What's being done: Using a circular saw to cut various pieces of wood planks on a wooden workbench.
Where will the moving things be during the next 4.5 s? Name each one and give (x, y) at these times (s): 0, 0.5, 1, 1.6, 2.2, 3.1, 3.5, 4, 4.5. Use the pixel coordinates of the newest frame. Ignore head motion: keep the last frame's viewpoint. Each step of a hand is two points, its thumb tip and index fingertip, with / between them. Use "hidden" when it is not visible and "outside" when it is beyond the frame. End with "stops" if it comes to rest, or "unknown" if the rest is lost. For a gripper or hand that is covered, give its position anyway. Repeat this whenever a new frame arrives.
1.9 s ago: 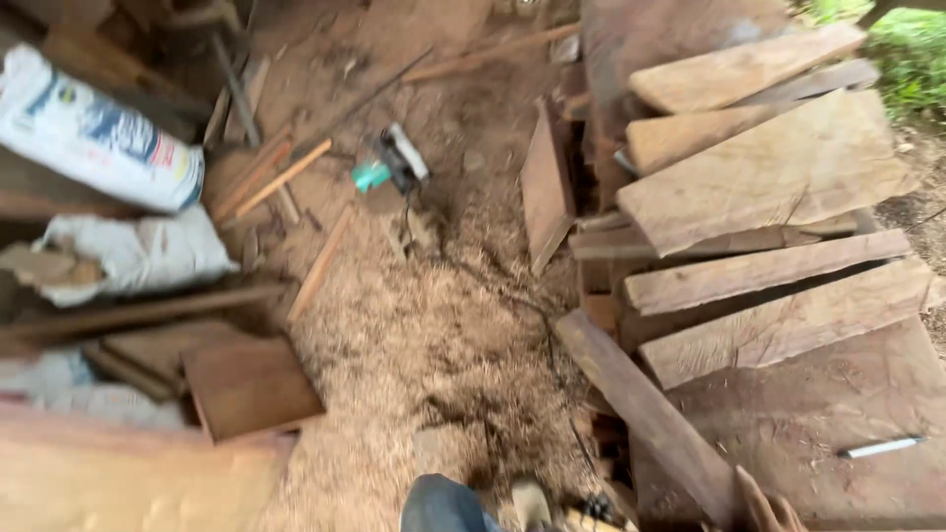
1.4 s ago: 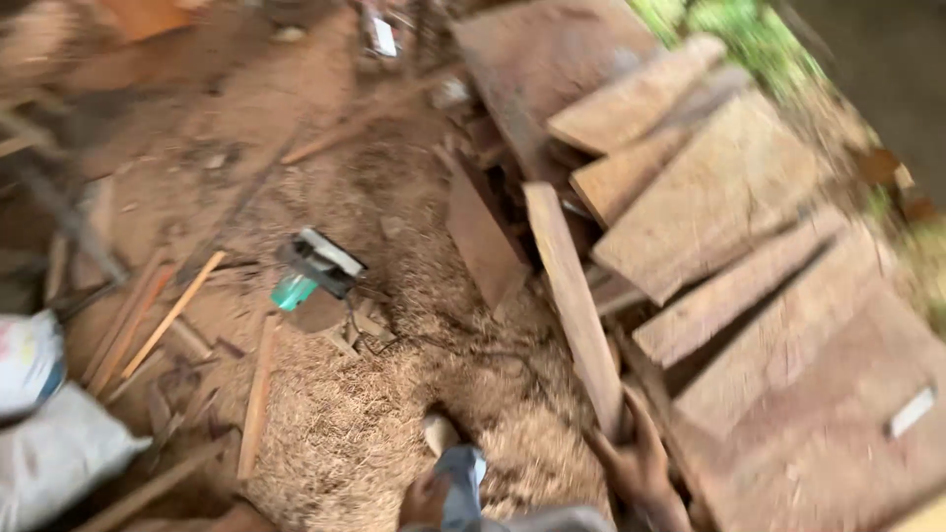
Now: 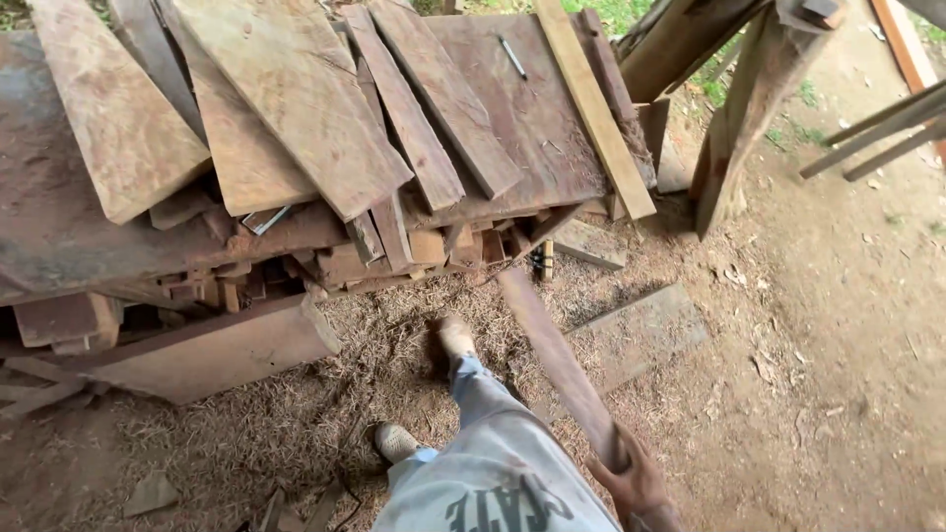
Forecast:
narrow dark reddish-brown plank: (559, 362) (657, 484) (653, 436) (664, 391) (680, 351) outside outside outside outside
green and grey circular saw: hidden hidden outside (491, 324) (453, 333) (626, 292) (628, 232) (630, 151) (594, 94)
right hand: (588, 459)/(618, 420) (638, 520)/outside (647, 465)/(655, 486) (665, 423)/(675, 440) (699, 391)/(705, 405) (655, 39)/(652, 25) outside outside outside

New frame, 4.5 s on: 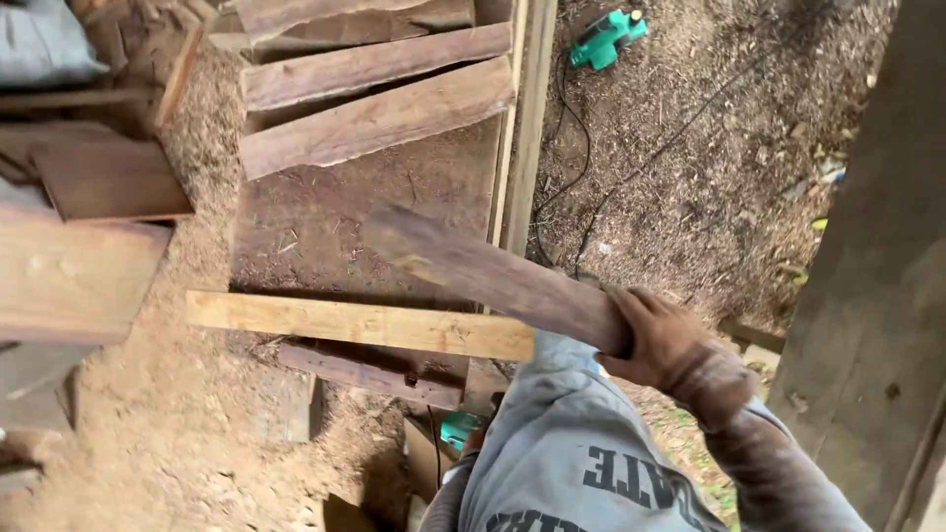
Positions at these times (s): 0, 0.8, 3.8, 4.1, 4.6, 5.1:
narrow dark reddish-brown plank: (495, 278) (351, 205) (385, 179) (385, 179) (386, 173) (351, 196)
green and grey circular saw: (463, 433) (612, 415) hidden (767, 259) (757, 292) (735, 281)
long pale yellow plank: (359, 325) (359, 325) outside hidden hidden hidden
left hand: (490, 433)/(478, 431) (646, 385)/(636, 405) unknown
right hand: (599, 361)/(610, 280) (447, 188)/(410, 138) outside outside (484, 121)/(492, 133) (446, 139)/(456, 141)

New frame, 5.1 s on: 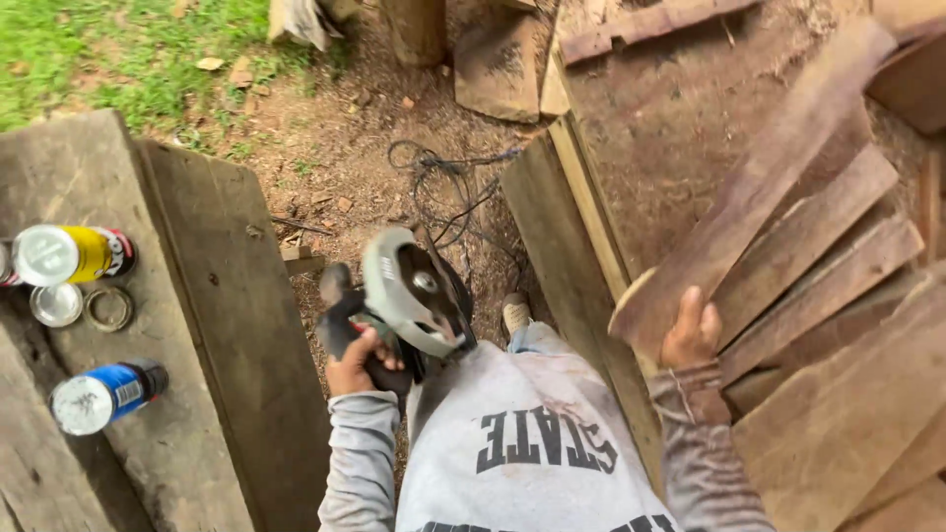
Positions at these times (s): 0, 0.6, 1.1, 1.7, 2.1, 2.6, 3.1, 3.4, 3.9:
narrow dark reddish-brown plank: (754, 192) (601, 192) (612, 216) (607, 212) (620, 246) (611, 269) (616, 268) (605, 243) (605, 210)
green and grey circular saw: (396, 307) (518, 397) (542, 432) (561, 434) (576, 439) (600, 455) (621, 481) (656, 491) (617, 496)
left hand: (358, 334)/(363, 326) (499, 415)/(488, 412) (538, 439)/(523, 433) (569, 457)/(549, 449) (587, 467)/(565, 454) (615, 482)/(592, 469) (648, 517)/(622, 501) outside/(650, 523) (643, 531)/(615, 514)
right hand: (694, 290)/(677, 293) (662, 282)/(656, 275) (668, 295)/(661, 302) (669, 298)/(659, 299) (666, 290)/(670, 282) (647, 291)/(645, 285) (651, 288)/(656, 258) (642, 280)/(637, 253) (608, 327)/(641, 252)

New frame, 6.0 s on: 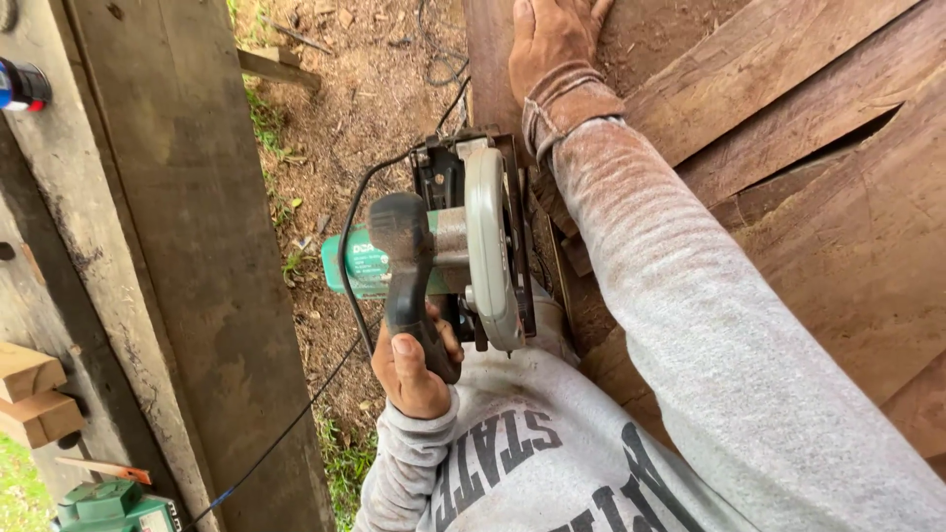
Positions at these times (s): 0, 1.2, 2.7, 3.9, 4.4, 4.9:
narrow dark reddish-brown plank: (492, 66) (493, 31) outside outside outside outside
green and grey circular saw: (440, 248) (441, 212) (431, 146) outside outside outside
left hand: (398, 338)/(429, 308) (392, 309)/(425, 279) (371, 227)/(413, 211) (329, 24)/(376, 39) outside outside
right hand: (524, 0)/outside (525, 3)/outside (525, 13)/outside stops

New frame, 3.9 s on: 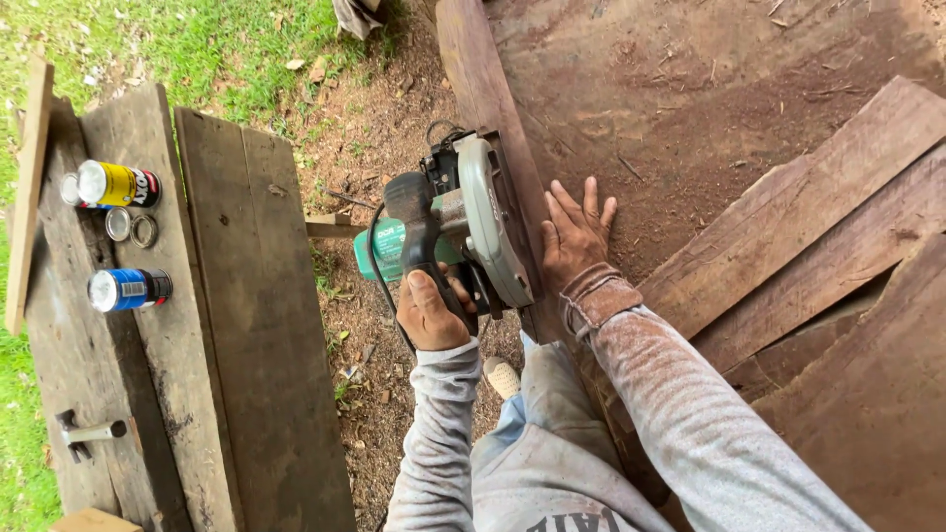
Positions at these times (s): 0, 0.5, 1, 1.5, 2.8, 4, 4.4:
narrow dark reddish-brown plank: (506, 148) (510, 148) (508, 143) (508, 146) (510, 119) (702, 258) (822, 354)
green and grey circular saw: (448, 225) (440, 179) (436, 128) (428, 74) (408, 78) (576, 108) (659, 98)
left hand: (411, 276)/(440, 267) (398, 217)/(430, 217) (384, 156)/(417, 165) (368, 92)/(405, 109) (354, 74)/(347, 76) (512, 106)/(514, 97) (595, 96)/(593, 91)
right hand: (545, 224)/(547, 194) (546, 222)/(548, 193) (545, 223)/(550, 191) (545, 222)/(549, 188) (507, 251)/(557, 183) (651, 365)/(655, 318) (741, 464)/(713, 390)

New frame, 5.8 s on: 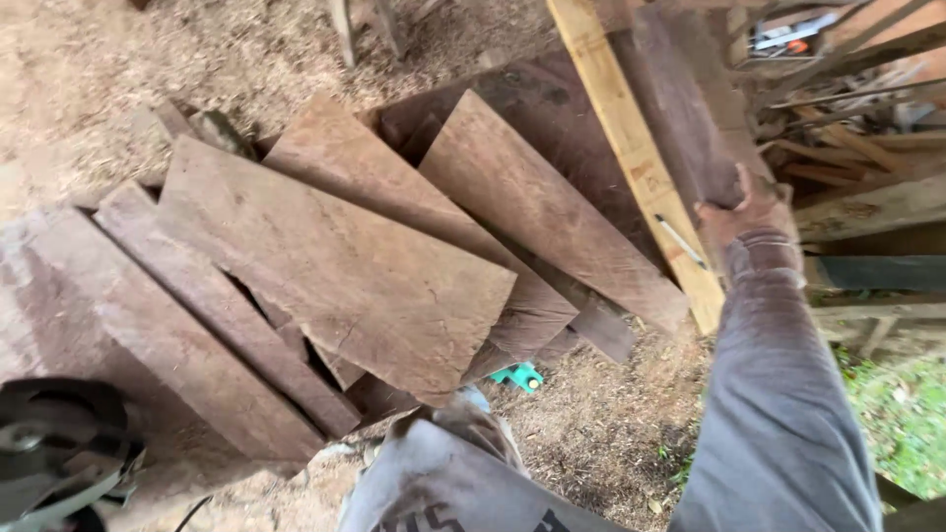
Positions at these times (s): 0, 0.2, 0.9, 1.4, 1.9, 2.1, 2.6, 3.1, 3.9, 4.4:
green and grey circular saw: (62, 451) (10, 470) (28, 472) outside outside outside outside outside outside outside
wide tan wooden board: (340, 266) (340, 266) (346, 268) (341, 269) (341, 255) (276, 282) stops
reddish-brown plank with rough edge: (177, 337) (177, 337) (177, 337) (177, 337) (177, 337) (177, 337) (172, 337) (95, 498) (173, 505) (203, 490)
left hand: outside/(4, 513) outside outside outside outside outside outside outside outside outside
right hand: (700, 210)/(749, 161) (676, 187)/(719, 141) (451, 405)/(426, 320) (433, 352)/(449, 241) (442, 337)/(472, 236) (366, 372)/(364, 298) (233, 458)/(178, 389) (219, 507)/(98, 509) (150, 511)/(94, 523) (155, 502)/(98, 515)

